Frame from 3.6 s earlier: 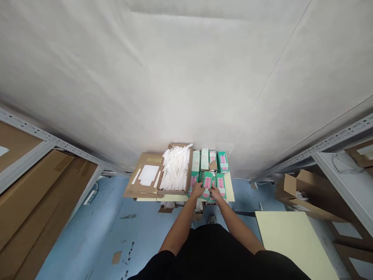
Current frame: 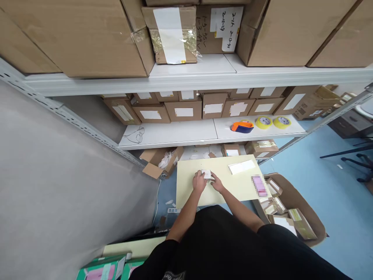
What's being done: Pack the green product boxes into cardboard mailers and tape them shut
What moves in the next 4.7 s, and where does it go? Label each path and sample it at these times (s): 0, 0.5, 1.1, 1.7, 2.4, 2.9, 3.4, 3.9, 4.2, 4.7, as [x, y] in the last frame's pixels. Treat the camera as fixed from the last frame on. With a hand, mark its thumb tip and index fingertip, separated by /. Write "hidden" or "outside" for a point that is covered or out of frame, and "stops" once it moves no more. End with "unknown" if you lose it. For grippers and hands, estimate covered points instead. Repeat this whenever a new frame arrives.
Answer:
green product box: [206, 176] [205, 172] [204, 174] [206, 177] [206, 176] [207, 176] [215, 182] stops
pale green tumbler: hidden hidden hidden [206, 175] [207, 170] [220, 163] [215, 165] [220, 156] stops
left hand: [207, 180]/[206, 174] [202, 167]/[199, 159] [205, 174]/[204, 171] [202, 182]/[207, 170] [205, 180]/[203, 170] [203, 174]/[198, 160] [219, 159]/[209, 146] [223, 151]/[205, 137] stops
right hand: [211, 182]/[208, 171] [209, 177]/[209, 171] [209, 176]/[210, 175] [209, 178]/[208, 172] [206, 170]/[210, 164] [222, 153]/[226, 150] [223, 166]/[218, 152] [225, 169]/[226, 144] [222, 169]/[226, 145] [220, 170]/[226, 146]

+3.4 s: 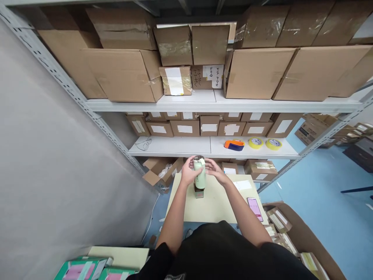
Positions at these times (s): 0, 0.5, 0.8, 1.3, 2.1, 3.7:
pale green tumbler: [199, 172] [205, 165] [204, 164] [203, 163] [202, 170] hidden
left hand: [203, 167]/[197, 155] [206, 160]/[195, 148] [206, 159]/[193, 147] [206, 162]/[193, 146] [200, 163]/[205, 153] [198, 184]/[196, 181]
right hand: [204, 172]/[203, 161] [206, 176]/[212, 156] [204, 176]/[212, 157] [202, 177]/[212, 158] [202, 181]/[208, 161] [203, 187]/[204, 187]

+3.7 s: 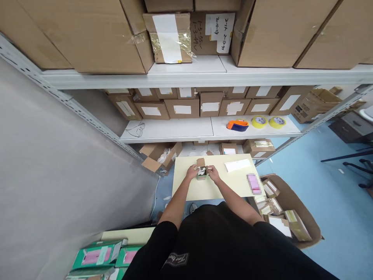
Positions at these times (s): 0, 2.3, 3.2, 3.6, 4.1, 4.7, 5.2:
green product box: [202, 172] [179, 161] [183, 162] stops
orange and blue tape dispenser: [238, 125] [238, 125] [238, 125] [235, 125] [223, 153] [233, 180] [237, 183]
left hand: [201, 167]/[199, 165] [177, 162]/[175, 155] [229, 148]/[227, 139] [216, 155]/[212, 147] [203, 172]/[200, 164] [207, 182]/[202, 176] [212, 186]/[209, 182]
right hand: [206, 170]/[207, 169] [183, 163]/[185, 159] [241, 138]/[242, 131] [237, 130]/[235, 126] [226, 157]/[226, 155] [239, 186]/[238, 182] [238, 176]/[238, 175]

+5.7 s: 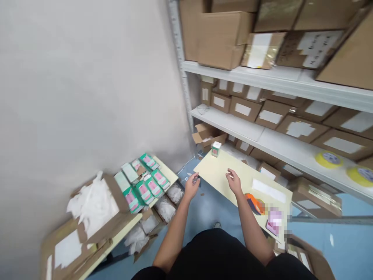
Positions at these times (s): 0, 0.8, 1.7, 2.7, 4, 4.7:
cardboard mailer with white labels: [65, 253] [65, 253] [64, 258] [35, 267] [138, 195] [209, 179]
left hand: [200, 178]/[199, 173] outside/[33, 278] outside outside [106, 217]/[116, 196] [187, 179]/[194, 168]
right hand: [227, 173]/[227, 169] [79, 236]/[83, 222] [84, 252]/[85, 241] [56, 263]/[68, 245] [156, 217]/[163, 198] [222, 207]/[231, 193]

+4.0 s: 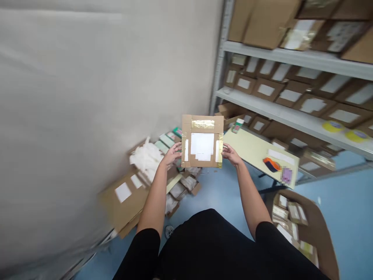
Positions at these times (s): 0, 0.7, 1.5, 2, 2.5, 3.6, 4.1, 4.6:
cardboard mailer with white labels: [202, 142] [250, 135] [253, 133] [249, 136] [256, 130] [255, 133] stops
left hand: [183, 155]/[182, 144] [233, 135]/[234, 129] [240, 130]/[240, 128] [242, 136]/[241, 133] [258, 133]/[256, 131] [248, 128]/[246, 124] [248, 130]/[247, 129] [247, 129]/[244, 123]
right hand: [222, 154]/[221, 144] [266, 149]/[269, 143] [264, 144]/[265, 140] [257, 150]/[257, 146] [257, 143]/[256, 139] unknown

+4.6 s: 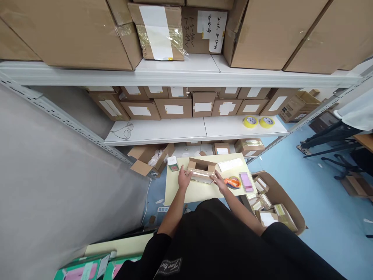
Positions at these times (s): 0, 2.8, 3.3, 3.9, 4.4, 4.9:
orange and blue tape dispenser: [232, 182] [232, 180] [224, 175] [212, 175] stops
cardboard mailer with white labels: [201, 171] hidden hidden [203, 179] stops
right hand: [213, 175]/[214, 169] [230, 187]/[230, 183] [225, 182]/[224, 176] [213, 177]/[213, 175] [213, 177]/[212, 174] [211, 173]/[213, 174]

